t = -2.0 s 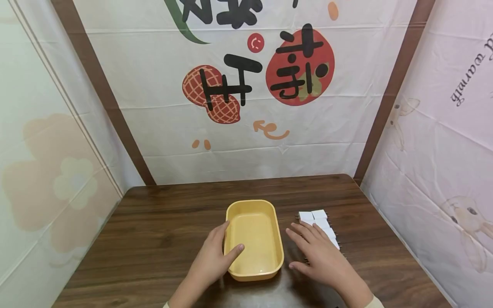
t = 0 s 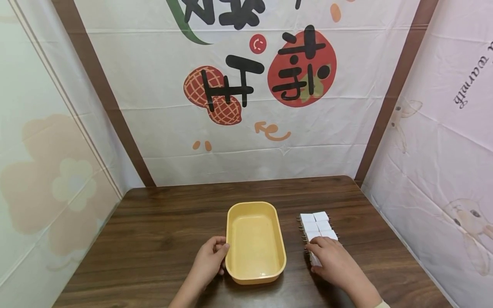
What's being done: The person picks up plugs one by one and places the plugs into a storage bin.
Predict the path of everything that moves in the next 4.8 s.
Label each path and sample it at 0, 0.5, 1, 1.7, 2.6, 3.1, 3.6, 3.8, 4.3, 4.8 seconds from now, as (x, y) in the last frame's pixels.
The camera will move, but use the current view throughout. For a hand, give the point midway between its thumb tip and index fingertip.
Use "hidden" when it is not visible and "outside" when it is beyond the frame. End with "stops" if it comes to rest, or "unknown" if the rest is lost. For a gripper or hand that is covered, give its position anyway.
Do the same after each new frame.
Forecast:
white charger plug: (316, 262) (316, 262) (317, 264) (318, 265) (319, 266) (319, 265) (316, 263) (314, 261) (310, 255) (303, 252)
right hand: (298, 255) (302, 260) (306, 263) (306, 264) (307, 265) (307, 265) (304, 262) (303, 261) (298, 255) (292, 251)

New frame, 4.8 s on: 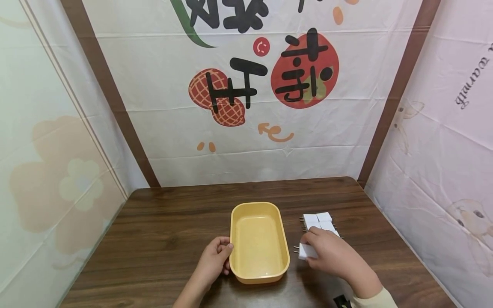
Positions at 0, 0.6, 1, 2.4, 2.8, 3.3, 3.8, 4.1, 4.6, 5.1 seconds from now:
white charger plug: (307, 252) (296, 248) (288, 248) (263, 252) (259, 254) (255, 258) (252, 261) (250, 263) (249, 266) (248, 268)
right hand: (296, 251) (284, 248) (274, 248) (253, 252) (250, 255) (245, 258) (241, 263) (239, 264) (237, 267) (236, 269)

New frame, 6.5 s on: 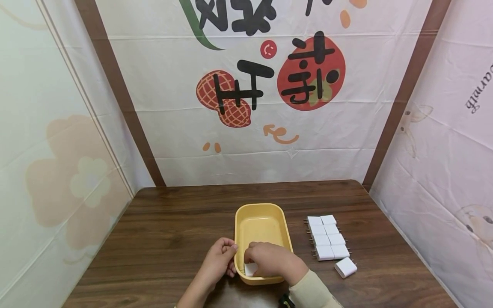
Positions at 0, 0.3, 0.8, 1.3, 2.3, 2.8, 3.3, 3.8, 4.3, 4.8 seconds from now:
right hand: (241, 269) (241, 268) (242, 269) (242, 269) (254, 236) (267, 223) (277, 217) (289, 216) (296, 221) (297, 224)

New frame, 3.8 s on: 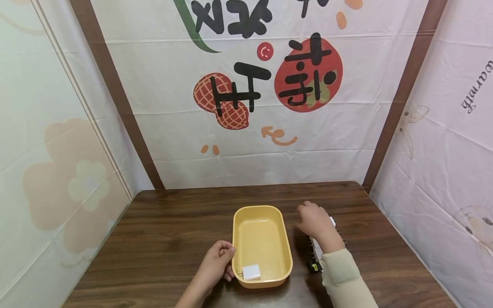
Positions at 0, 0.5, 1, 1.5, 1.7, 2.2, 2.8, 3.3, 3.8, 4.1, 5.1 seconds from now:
right hand: (287, 218) (294, 222) (295, 226) (296, 223) (296, 223) (297, 222) (299, 222) (298, 221) (297, 221) (297, 222) (295, 225)

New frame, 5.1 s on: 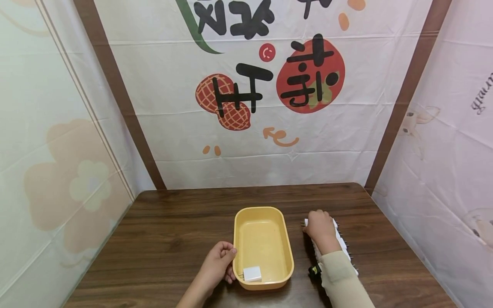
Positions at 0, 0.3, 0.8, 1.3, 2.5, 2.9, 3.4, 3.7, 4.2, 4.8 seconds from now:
white charger plug: (309, 222) (309, 222) (307, 220) (304, 216) (296, 215) (291, 217) (287, 221) (284, 223) (279, 225) (273, 230)
right hand: (297, 226) (297, 226) (296, 222) (295, 219) (284, 216) (279, 218) (274, 223) (271, 224) (266, 227) (261, 233)

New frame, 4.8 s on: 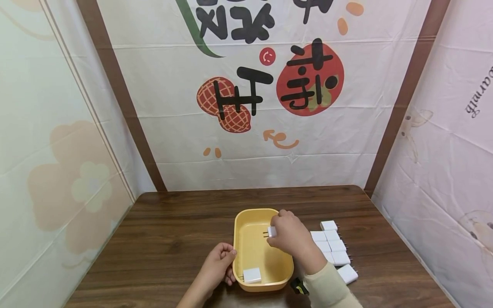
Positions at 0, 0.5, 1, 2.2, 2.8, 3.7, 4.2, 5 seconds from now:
white charger plug: (273, 231) (266, 237) (262, 240) (255, 248) (252, 250) (250, 253) (248, 257) (247, 258)
right hand: (261, 234) (255, 241) (252, 243) (245, 252) (242, 253) (240, 256) (237, 259) (236, 261)

